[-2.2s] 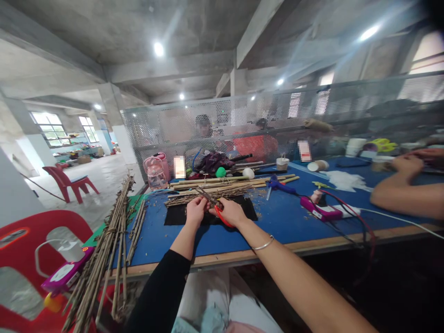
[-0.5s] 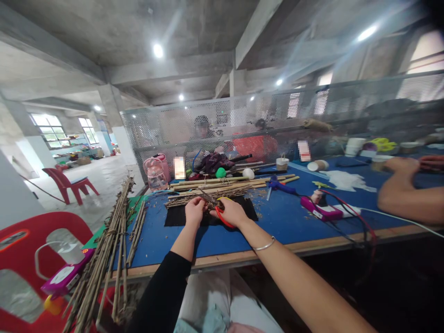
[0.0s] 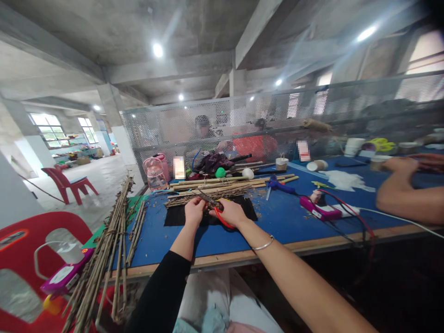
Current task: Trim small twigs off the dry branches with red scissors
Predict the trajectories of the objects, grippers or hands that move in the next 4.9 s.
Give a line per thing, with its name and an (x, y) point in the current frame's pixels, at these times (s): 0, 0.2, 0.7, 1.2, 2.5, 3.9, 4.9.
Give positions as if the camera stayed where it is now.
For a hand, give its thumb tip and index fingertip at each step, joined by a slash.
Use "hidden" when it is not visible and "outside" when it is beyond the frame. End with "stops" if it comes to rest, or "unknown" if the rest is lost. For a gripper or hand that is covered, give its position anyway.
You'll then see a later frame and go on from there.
red and yellow handled scissors: (215, 205) (215, 205) (239, 197) (245, 202) (251, 197) (262, 208) (262, 208)
thin dry branch: hidden hidden hidden hidden hidden (210, 171) (204, 183)
left hand: (207, 199)/(208, 199) (206, 199)/(207, 200) (188, 197)/(192, 192) (201, 198)/(204, 194) (202, 196)/(202, 199) (209, 170)/(212, 169) (202, 184)/(205, 185)
right hand: (210, 212)/(219, 208) (210, 212)/(220, 209) (231, 204)/(244, 202) (237, 203)/(248, 204) (242, 197)/(252, 204) (211, 172)/(208, 173) (217, 187)/(215, 189)

